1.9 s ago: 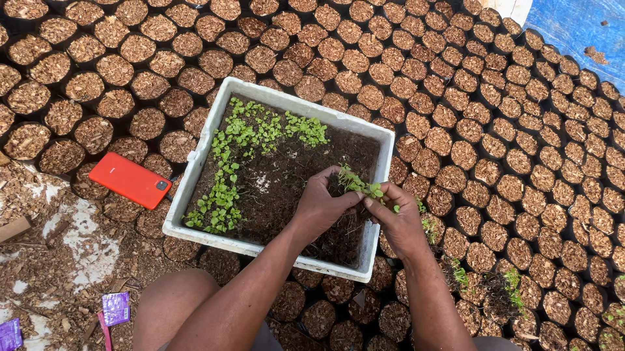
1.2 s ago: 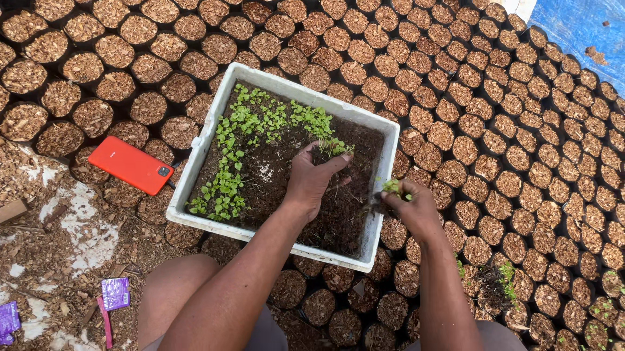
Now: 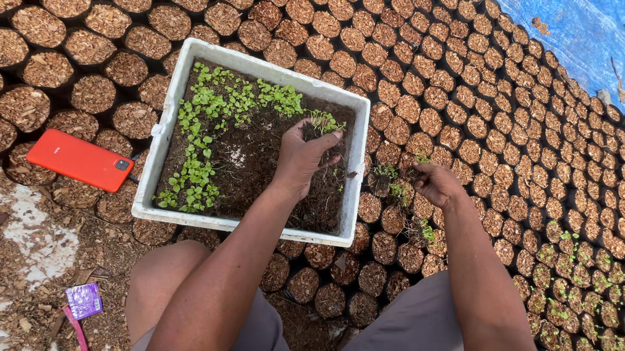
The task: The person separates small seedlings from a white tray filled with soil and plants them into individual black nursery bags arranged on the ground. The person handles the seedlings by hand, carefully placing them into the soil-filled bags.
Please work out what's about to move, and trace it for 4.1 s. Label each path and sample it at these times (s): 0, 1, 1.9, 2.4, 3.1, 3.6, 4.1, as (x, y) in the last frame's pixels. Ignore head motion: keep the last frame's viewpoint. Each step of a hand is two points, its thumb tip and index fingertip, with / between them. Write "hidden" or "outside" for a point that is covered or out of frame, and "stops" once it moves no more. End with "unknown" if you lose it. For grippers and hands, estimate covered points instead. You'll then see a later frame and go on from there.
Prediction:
clump of green seedlings with soil and roots: (322, 127) (312, 120) (309, 120) (309, 121) (317, 129) stops
small seedling with soil: hidden hidden hidden hidden hidden (330, 154) (403, 177)
left hand: (341, 136)/(333, 125) (329, 128)/(317, 120) (329, 130)/(319, 121) (328, 133)/(319, 123) (327, 140)/(317, 130) (314, 136)/(308, 127) (329, 136)/(319, 127)
right hand: (414, 166)/(421, 167) (339, 199)/(336, 179) (342, 174)/(350, 170) (334, 177)/(328, 176) (331, 163)/(338, 161) (316, 160)/(314, 151) (407, 168)/(413, 164)

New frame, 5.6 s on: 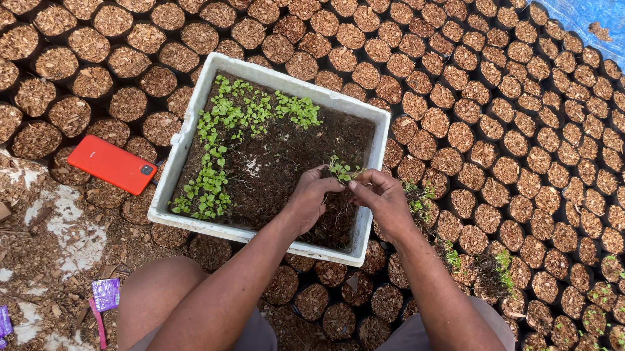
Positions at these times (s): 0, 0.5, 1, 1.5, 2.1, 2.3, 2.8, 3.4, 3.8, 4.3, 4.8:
clump of green seedlings with soil and roots: (340, 174) (329, 167) (332, 165) (331, 165) (331, 165) (329, 163) (318, 156) (336, 166) (332, 163) (347, 171) (350, 171)
left hand: (343, 188)/(344, 175) (349, 181)/(340, 168) (346, 178)/(339, 165) (351, 177)/(346, 167) (344, 177)/(336, 161) (342, 178)/(334, 162) (336, 162)/(324, 149) (343, 175)/(340, 160) (344, 186)/(346, 158) (353, 188)/(348, 164) (350, 170)/(340, 167)
right hand: (351, 182)/(352, 181) (346, 180)/(349, 173) (353, 177)/(352, 174) (354, 180)/(354, 177) (352, 181)/(351, 179) (353, 181)/(352, 180) (382, 178)/(381, 174) (350, 182)/(356, 179) (379, 169)/(378, 166) (351, 179)/(355, 176) (361, 181)/(361, 179)

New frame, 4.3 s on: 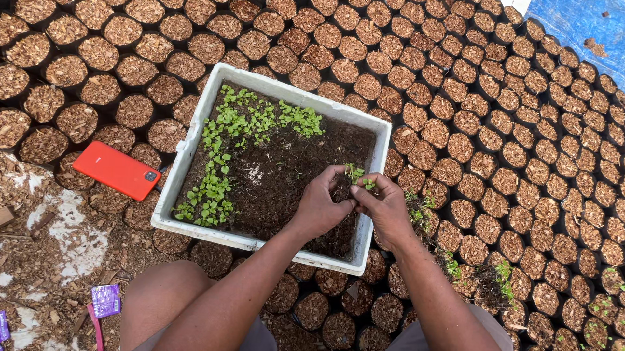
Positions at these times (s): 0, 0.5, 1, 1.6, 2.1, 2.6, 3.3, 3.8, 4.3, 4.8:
clump of green seedlings with soil and roots: (350, 179) (353, 180) (340, 174) (339, 171) (339, 167) (358, 188) stops
small tuft of green seedlings: (368, 184) (371, 185) (379, 185) (383, 188) (453, 211) hidden hidden hidden hidden hidden
left hand: (355, 195)/(350, 172) (353, 179)/(343, 176) (335, 173)/(337, 164) (337, 180)/(338, 165) (335, 176)/(337, 160) (351, 193)/(360, 179) (348, 197)/(355, 182) (346, 191)/(351, 189) (341, 191)/(342, 190) (345, 194)/(348, 185)
right hand: (353, 187)/(357, 184) (363, 189)/(363, 187) (385, 184)/(384, 180) (388, 185)/(383, 180) (452, 210)/(449, 209) (392, 201)/(381, 190) (358, 200)/(359, 194) (363, 192)/(361, 187) (364, 193)/(364, 188) (354, 199)/(354, 184)

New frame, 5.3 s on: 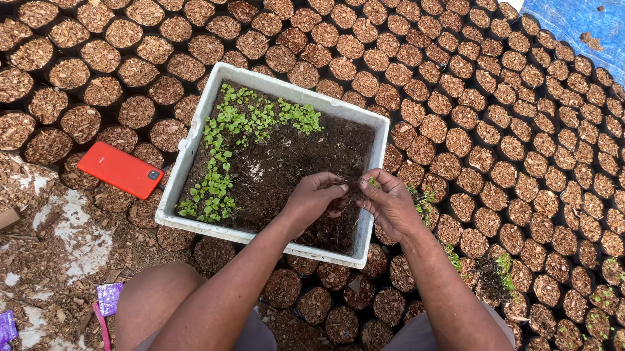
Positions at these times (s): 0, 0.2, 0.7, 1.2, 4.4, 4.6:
clump of green seedlings with soil and roots: (367, 185) (373, 187) (383, 185) (390, 192) (534, 287) outside
left hand: (346, 188)/(348, 189) (329, 180)/(326, 175) (336, 190)/(328, 180) (346, 218)/(347, 206) (342, 292)/(341, 282) (334, 274)/(327, 237)
right hand: (360, 184)/(362, 180) (366, 187)/(368, 185) (383, 185)/(383, 180) (387, 195)/(387, 193) (536, 291)/(528, 287) outside

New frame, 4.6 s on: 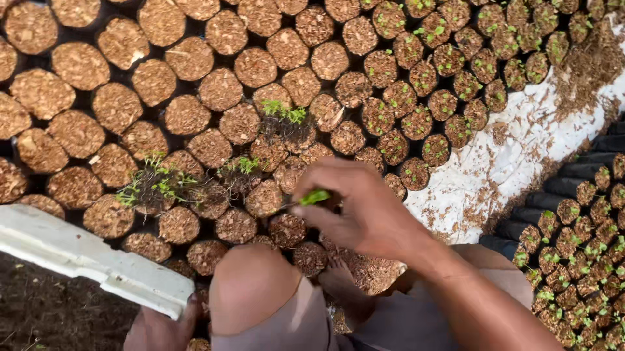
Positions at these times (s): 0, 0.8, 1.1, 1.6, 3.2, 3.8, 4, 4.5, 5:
clump of green seedlings with soil and roots: (311, 199) (478, 116) (430, 56) (368, 27) (247, 162) (242, 209) (260, 228) (253, 226) (257, 230)
left hand: (195, 302)/(154, 291) (187, 303)/(150, 310) (180, 312)/(140, 305) (187, 315)/(146, 330) (179, 291)/(157, 324) (168, 296)/(134, 332) (248, 270)/(218, 268) (264, 240)/(257, 233) (262, 245)/(261, 238)
right hand: (295, 209)/(298, 207) (463, 131)/(465, 124) (414, 66)/(422, 59) (357, 42)/(360, 34) (242, 177)/(246, 171) (249, 219)/(246, 217) (266, 234)/(259, 232) (261, 230)/(245, 228) (264, 230)/(249, 229)

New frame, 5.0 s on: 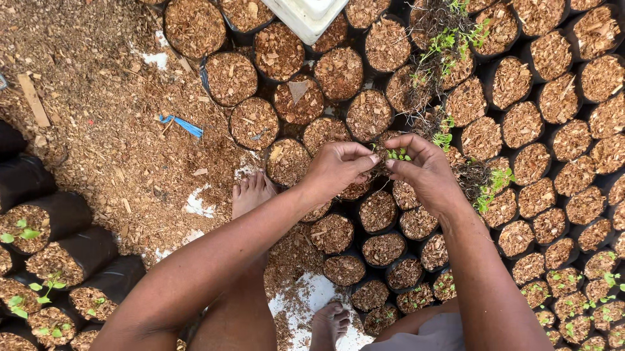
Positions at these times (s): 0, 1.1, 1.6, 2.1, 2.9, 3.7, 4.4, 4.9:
clump of green seedlings with soil and roots: (392, 155) (278, 137) (295, 142) (319, 140) (329, 137) (320, 135) (326, 134) (326, 134)
left hand: (376, 161)/(378, 159) (292, 143)/(291, 138) (298, 144)/(301, 141) (315, 135)/(319, 137) (316, 136)/(323, 129) (313, 139)/(320, 112) (320, 139)/(317, 129) (322, 141)/(319, 131)
right hand: (387, 163)/(386, 143) (356, 174)/(334, 130) (345, 143)/(339, 134) (356, 161)/(344, 140) (342, 139)/(341, 126) (338, 142)/(335, 133) (391, 160)/(398, 157) (418, 153)/(420, 152)

